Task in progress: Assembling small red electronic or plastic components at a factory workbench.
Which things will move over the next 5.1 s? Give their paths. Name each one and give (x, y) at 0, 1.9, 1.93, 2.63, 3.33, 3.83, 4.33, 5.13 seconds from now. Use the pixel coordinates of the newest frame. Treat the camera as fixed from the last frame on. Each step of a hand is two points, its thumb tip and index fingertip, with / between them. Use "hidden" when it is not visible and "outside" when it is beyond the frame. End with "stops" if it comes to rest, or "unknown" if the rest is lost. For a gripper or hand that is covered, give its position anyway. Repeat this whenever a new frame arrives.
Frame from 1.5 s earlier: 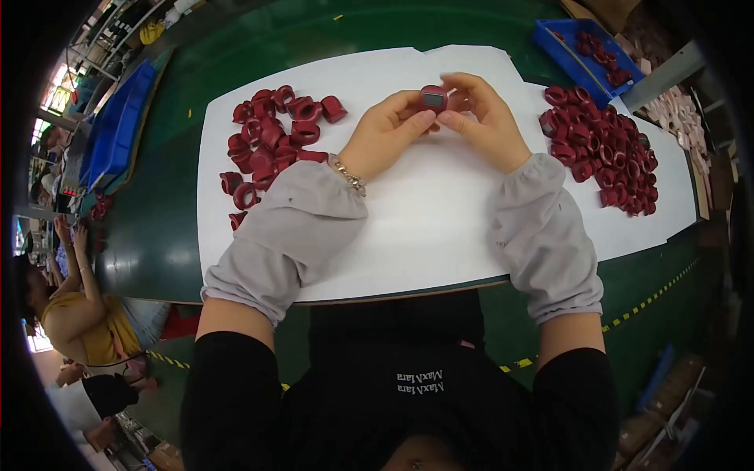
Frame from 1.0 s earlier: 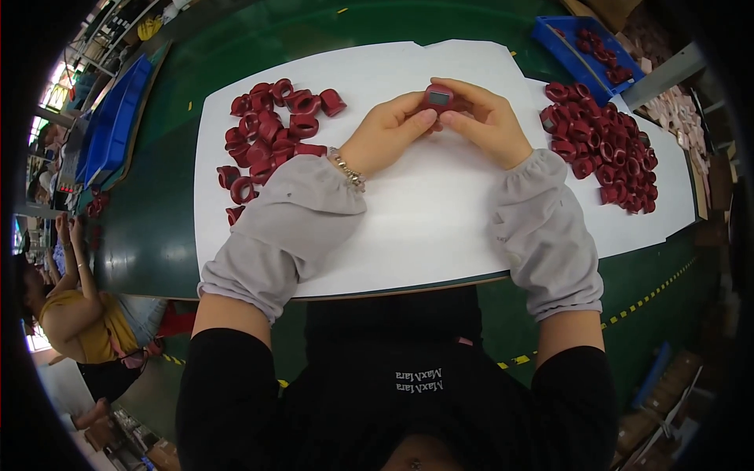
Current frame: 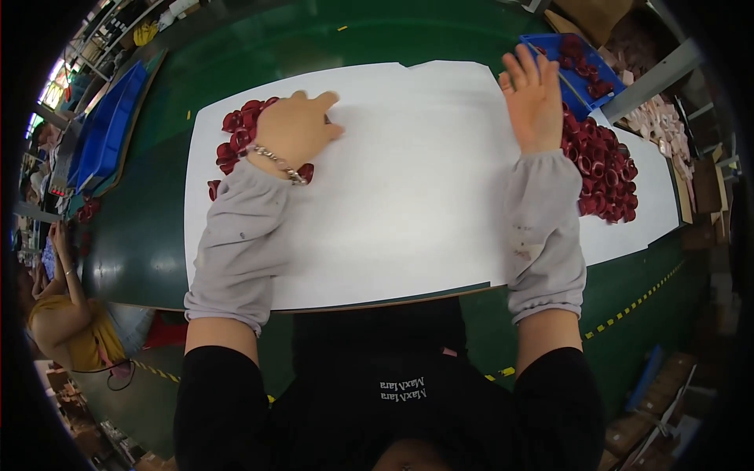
left hand: (338, 123)/(329, 103) (409, 132)/(420, 121) (409, 132)/(420, 121) (411, 135)/(421, 124) (411, 136)/(423, 124) (408, 130)/(423, 126) unknown
right hand: (555, 65)/(536, 49) (425, 135)/(414, 106) (425, 135)/(414, 106) (425, 137)/(413, 108) (425, 138)/(413, 109) (428, 137)/(416, 110) (428, 137)/(415, 110) (419, 138)/(412, 108)

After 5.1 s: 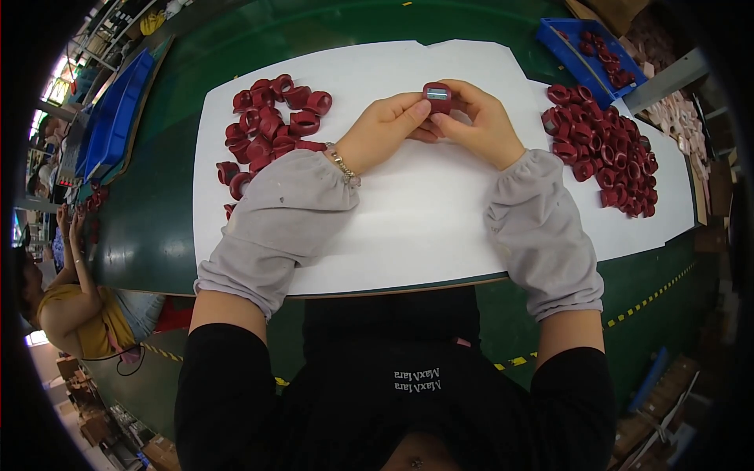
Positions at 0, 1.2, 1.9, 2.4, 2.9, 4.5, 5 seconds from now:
red ring counter: (437, 98) (454, 89) hidden hidden hidden hidden hidden
red ring counter: (319, 102) (319, 102) (436, 89) (433, 90) (440, 94) (439, 101) (439, 114)
left hand: (426, 105)/(442, 106) (425, 110)/(423, 95) (422, 90)/(424, 89) (421, 104)/(418, 93) (424, 112)/(421, 89) (432, 118)/(443, 102) (434, 121)/(438, 114)
right hand: (440, 118)/(432, 87) (468, 98)/(456, 80) (440, 110)/(437, 68) (440, 112)/(437, 80) (448, 100)/(443, 92) (445, 121)/(434, 88) (445, 100)/(433, 98)

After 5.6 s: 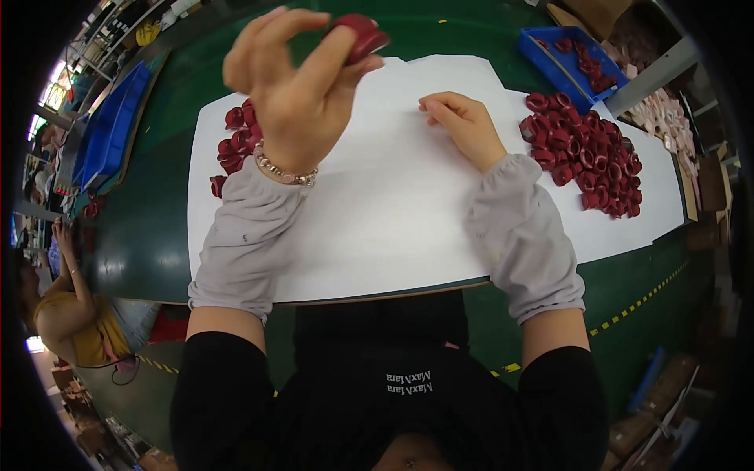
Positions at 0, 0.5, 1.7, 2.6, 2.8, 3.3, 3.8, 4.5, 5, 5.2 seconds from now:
red ring counter: (357, 38) (377, 94) (423, 123) (416, 117) stops
left hand: (381, 84)/(377, 75) (374, 104)/(369, 90) (414, 139)/(423, 130) (409, 132)/(421, 120) (409, 131)/(422, 121) (407, 125)/(424, 125) (402, 118)/(422, 129) (399, 117)/(422, 123) (408, 129)/(412, 109) (407, 133)/(408, 99)
right hand: (432, 104)/(422, 105) (426, 107)/(416, 106) (424, 127)/(413, 108) (428, 138)/(411, 104) (425, 140)/(410, 104) (424, 132)/(412, 107) (423, 134)/(411, 109) (418, 137)/(413, 106) (426, 135)/(411, 105) (430, 131)/(415, 99)

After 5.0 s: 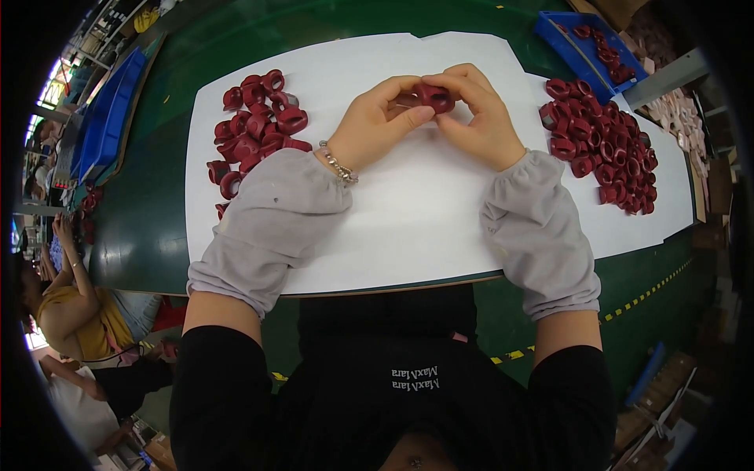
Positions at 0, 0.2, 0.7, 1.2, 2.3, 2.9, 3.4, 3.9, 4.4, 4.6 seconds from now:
red ring counter: (434, 98) (428, 95) (543, 50) hidden hidden hidden hidden hidden hidden hidden
red ring counter: (291, 120) (291, 120) (342, 102) (398, 88) (428, 84) (434, 90) (457, 76) hidden hidden hidden
red ring counter: (285, 102) (285, 102) (285, 102) (285, 102) (285, 102) (285, 102) (285, 102) (318, 81) (421, 83) (426, 85)
left hand: (424, 110)/(428, 88) (423, 114)/(424, 77) (328, 106)/(319, 83) (387, 87)/(398, 70) (420, 97)/(428, 82) (426, 108)/(438, 93) (415, 88)/(418, 94) (328, 81)/(306, 79) (423, 92)/(418, 78) (420, 94)/(416, 77)
right hand: (443, 116)/(427, 84) (448, 113)/(432, 77) (538, 66)/(509, 57) (437, 102)/(426, 82) (442, 102)/(441, 75) (442, 108)/(431, 76) (479, 83)/(464, 63) (459, 81)/(444, 63) (440, 105)/(435, 83) (437, 110)/(437, 93)

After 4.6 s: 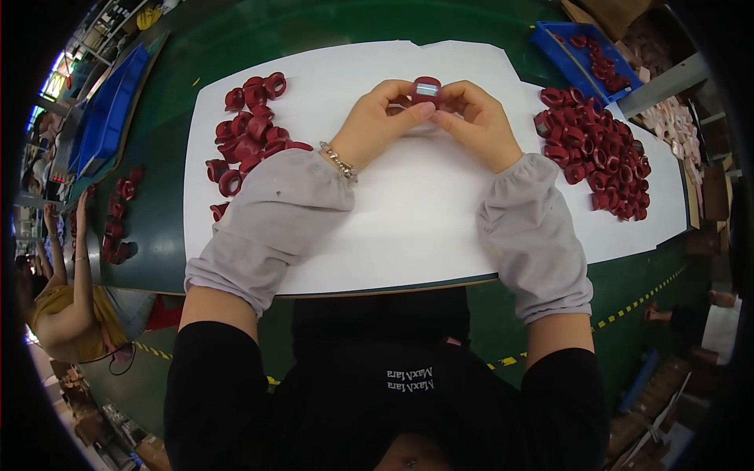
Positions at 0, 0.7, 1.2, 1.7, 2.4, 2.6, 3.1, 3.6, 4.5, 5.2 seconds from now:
left hand: (418, 101)/(415, 85) (424, 110)/(435, 98) stops
right hand: (434, 117)/(435, 100) (441, 114)/(431, 84) (441, 119)/(432, 83) (442, 116)/(432, 87) stops

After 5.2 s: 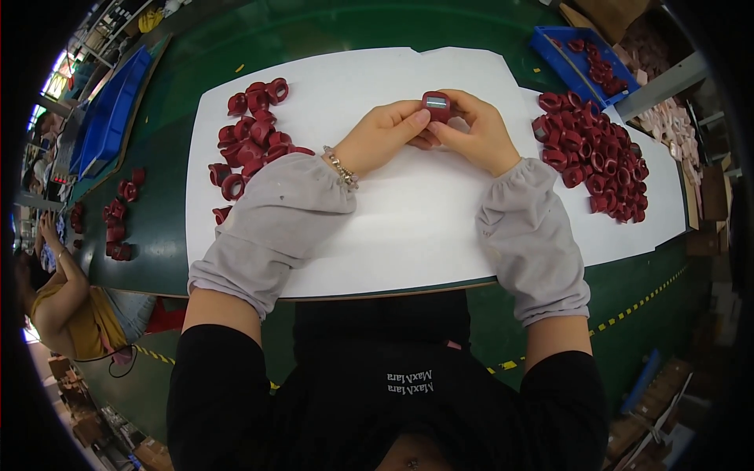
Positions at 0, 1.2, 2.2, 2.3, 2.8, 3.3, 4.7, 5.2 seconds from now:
red ring counter: (436, 106) (432, 104) (432, 108) (433, 109) (451, 98) hidden hidden hidden
right hand: (435, 127)/(430, 97) (442, 129)/(428, 96) (441, 130)/(428, 99) (441, 132)/(429, 102) (471, 105)/(453, 87) (445, 104)/(440, 98) unknown

